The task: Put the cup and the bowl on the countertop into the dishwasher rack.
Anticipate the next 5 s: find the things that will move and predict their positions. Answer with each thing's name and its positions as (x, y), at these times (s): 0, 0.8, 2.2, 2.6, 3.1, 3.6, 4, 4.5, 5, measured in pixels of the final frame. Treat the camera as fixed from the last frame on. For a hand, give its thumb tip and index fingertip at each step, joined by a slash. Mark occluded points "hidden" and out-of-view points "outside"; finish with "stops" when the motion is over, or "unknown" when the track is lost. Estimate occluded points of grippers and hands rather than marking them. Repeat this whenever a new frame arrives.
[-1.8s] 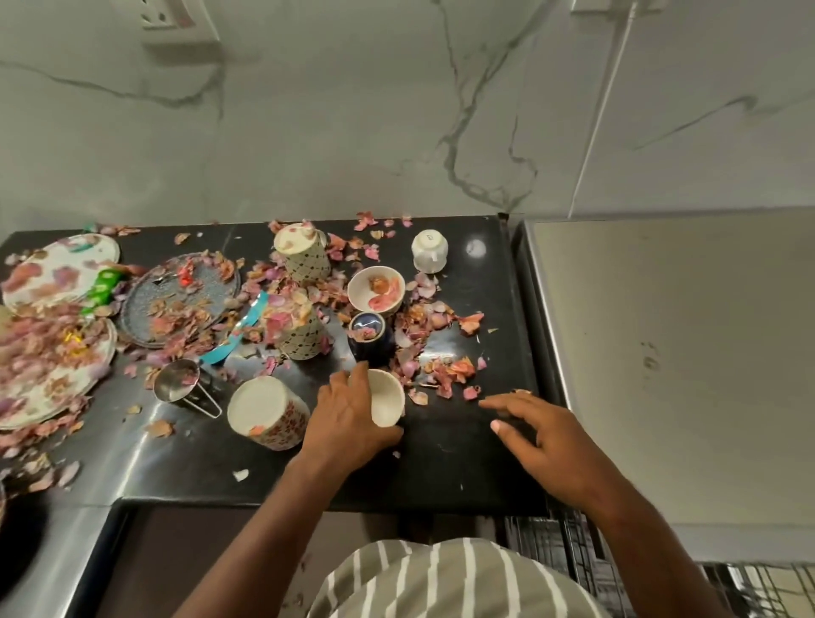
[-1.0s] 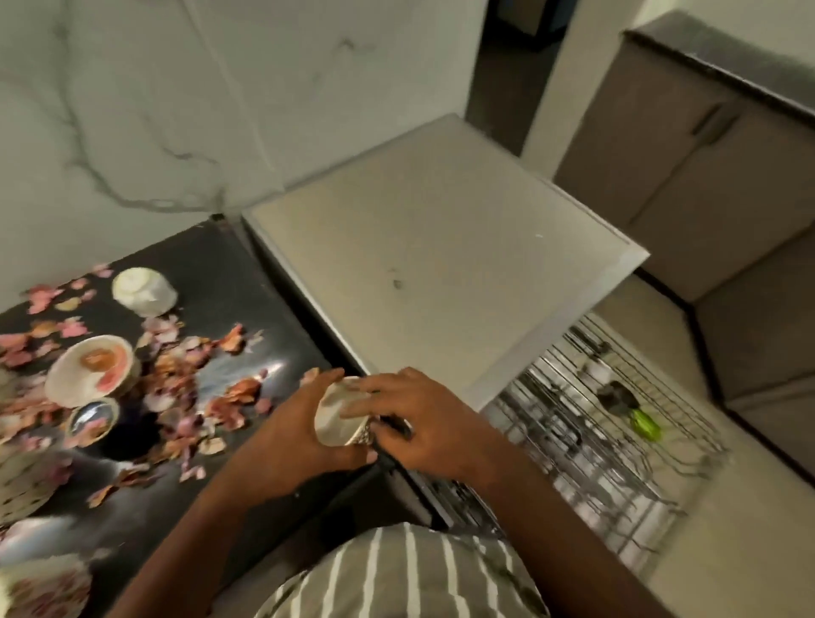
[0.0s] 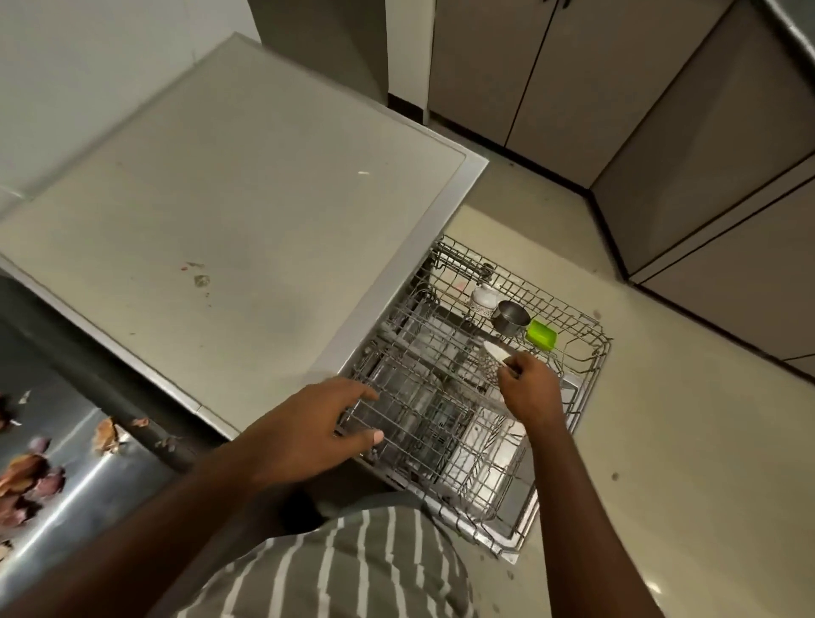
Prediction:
patterned cream bowl: (500, 357) (523, 357) hidden hidden hidden (524, 361) stops
small white bowl: outside outside outside outside outside outside (209, 392) (421, 372) (482, 345)
left hand: (382, 431)/(383, 387) (382, 429)/(382, 395) outside outside outside outside (203, 418)/(219, 397) (380, 405)/(404, 355) (412, 398)/(423, 376)
right hand: (504, 370)/(501, 367) (508, 374)/(514, 365) outside outside (6, 533)/outside (16, 502)/outside (239, 416)/(212, 383) (430, 394)/(429, 377) (486, 364)/(481, 359)

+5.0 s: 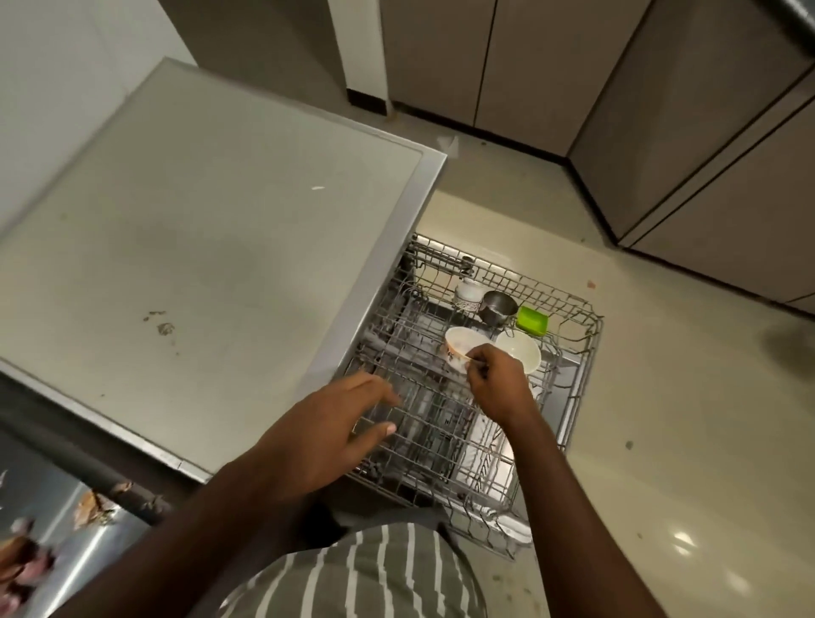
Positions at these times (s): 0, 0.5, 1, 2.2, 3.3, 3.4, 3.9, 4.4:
small white bowl: (466, 348) (471, 333) (468, 330) hidden (469, 333) stops
left hand: (393, 425)/(402, 399) (370, 418)/(374, 397) (332, 430)/(338, 406) outside outside outside outside (80, 608)/(145, 574)
right hand: (474, 366)/(468, 361) (467, 355)/(469, 345) (450, 367)/(451, 355) outside outside outside outside (159, 563)/(200, 493)

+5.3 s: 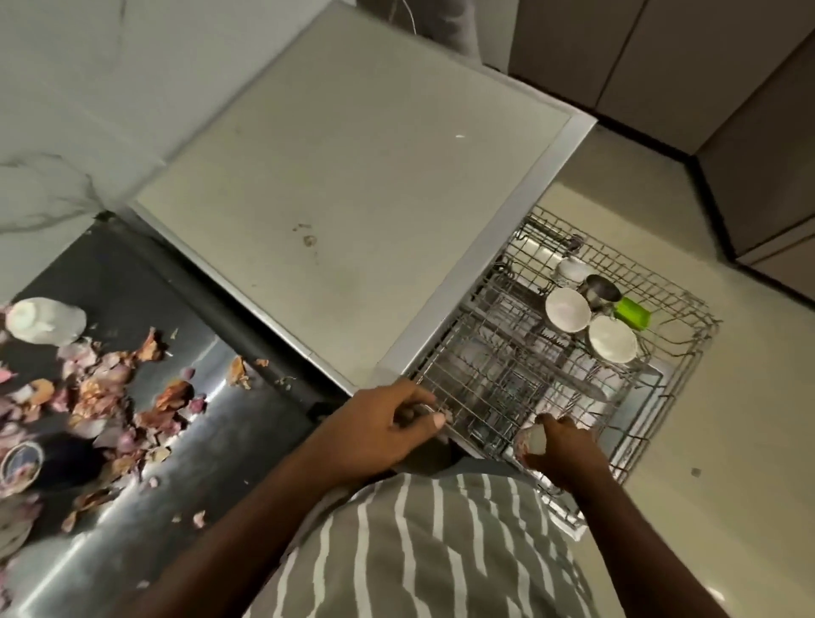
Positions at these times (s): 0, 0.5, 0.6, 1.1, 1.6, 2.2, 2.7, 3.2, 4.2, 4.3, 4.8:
dark blue cup: (48, 464) (48, 464) (48, 464) (48, 464) (48, 464) outside outside (267, 368) (550, 397) (550, 397) (551, 405)
left hand: (446, 415)/(440, 401) (426, 401)/(422, 384) (420, 399)/(416, 383) (327, 395)/(327, 378) (73, 457)/(44, 446) (14, 461)/outside outside (270, 386)/(288, 364) (399, 384)/(413, 373) (399, 386)/(409, 374) (388, 395)/(398, 382)
right hand: (519, 454)/(541, 414) (520, 460)/(549, 412) (518, 456)/(550, 409) (475, 305)/(489, 312) (169, 416)/(163, 394) (157, 441)/(146, 427) (162, 444)/(140, 425) (282, 389)/(299, 334) (543, 407)/(568, 383) (543, 409)/(568, 387) (555, 407)/(573, 391)

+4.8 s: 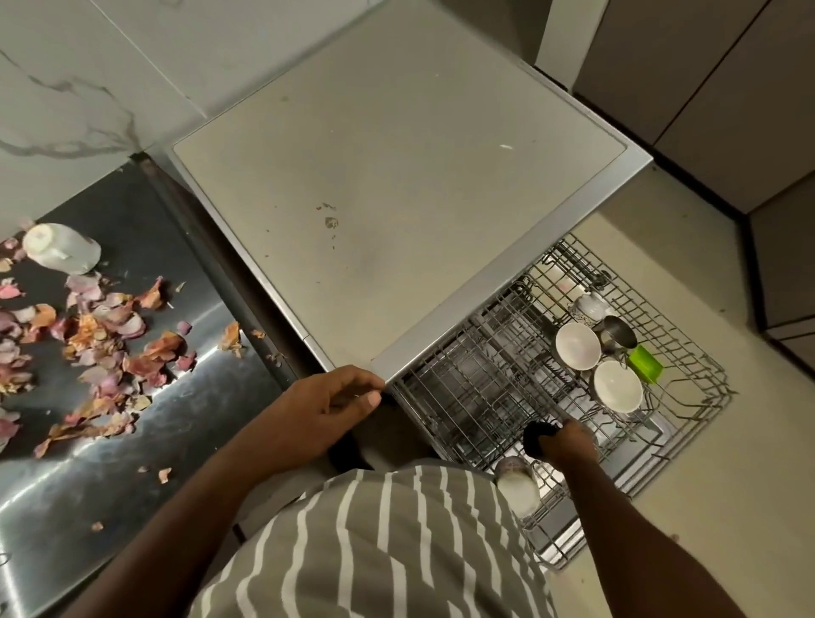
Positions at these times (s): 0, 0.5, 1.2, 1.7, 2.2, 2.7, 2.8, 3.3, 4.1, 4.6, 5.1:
cream dotted mug: outside outside outside outside outside outside outside (247, 361) (540, 409) (485, 412) (489, 413)
left hand: (372, 396)/(385, 385) (335, 390)/(349, 378) (170, 405)/(183, 386) outside outside outside outside (252, 400)/(248, 324) (394, 384)/(410, 339) (375, 389)/(379, 347) (350, 398)/(349, 355)
right hand: (544, 443)/(566, 431) (507, 406)/(534, 389) (226, 369)/(233, 332) (70, 419)/(68, 376) (71, 433)/(72, 401) (55, 427)/(44, 385) (33, 419)/(28, 367) (195, 405)/(236, 315) (522, 428)/(563, 387) (473, 421)/(503, 384) (463, 395)/(491, 356)

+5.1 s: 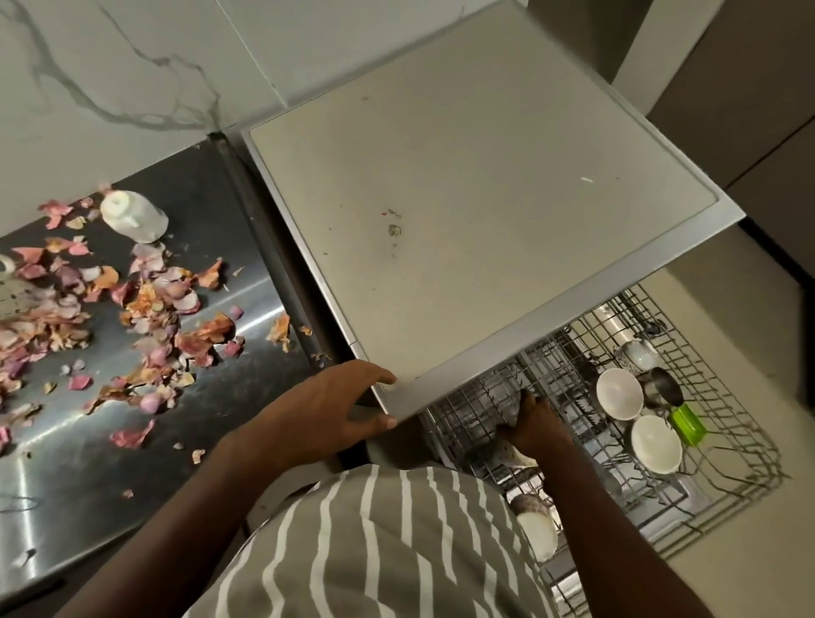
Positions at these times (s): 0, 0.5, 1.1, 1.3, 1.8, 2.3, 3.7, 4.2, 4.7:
small white cup: (134, 215) (134, 215) (134, 215) (134, 215) (167, 209) (411, 327) (558, 424) hidden hidden
left hand: (395, 417)/(397, 371) (341, 380)/(343, 339) (149, 280)/(117, 248) (144, 238)/(82, 191) (157, 202)/(158, 192) (388, 321)/(399, 323) (403, 378)/(410, 365) (385, 364)/(394, 351) (196, 364)/(208, 351)
right hand: (495, 424)/(528, 389) (406, 362)/(415, 349) (172, 329)/(173, 257) (176, 325)/(181, 258) (248, 334)/(272, 278) (404, 347)/(443, 317) (556, 427)/(573, 426) (497, 354)/(506, 366) (231, 375)/(228, 337)

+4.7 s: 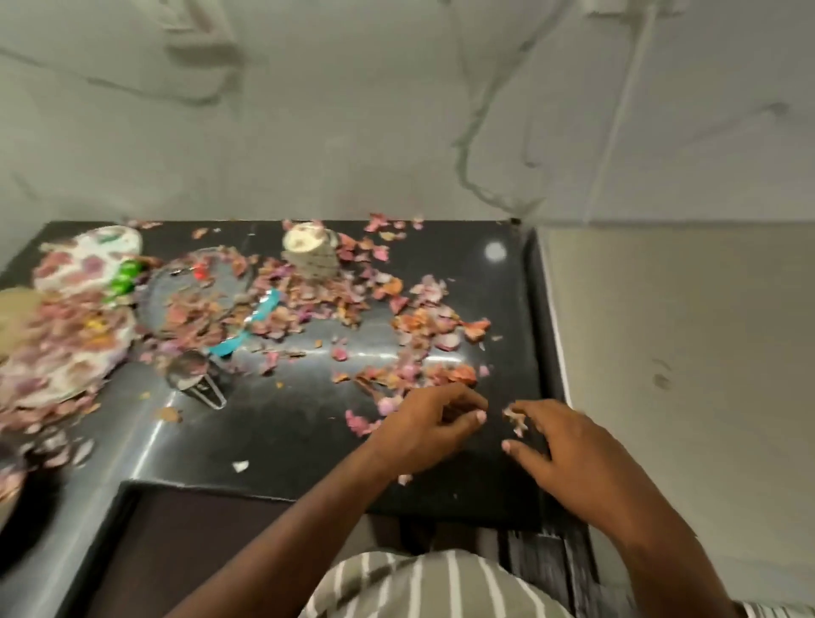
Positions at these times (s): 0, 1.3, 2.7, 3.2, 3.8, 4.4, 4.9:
cream dotted mug: (311, 250) (340, 248) outside (666, 600) (684, 608) hidden hidden
left hand: (481, 413)/(487, 405) (318, 234)/(351, 254) (656, 537)/(679, 505) (562, 506)/(562, 470) (561, 494)/(568, 461) (418, 406)/(418, 381) (218, 357)/(149, 352)
right hand: (504, 440)/(506, 402) (448, 405)/(451, 367) outside (655, 596)/(684, 576) outside (451, 412)/(454, 354) (356, 387)/(359, 341)

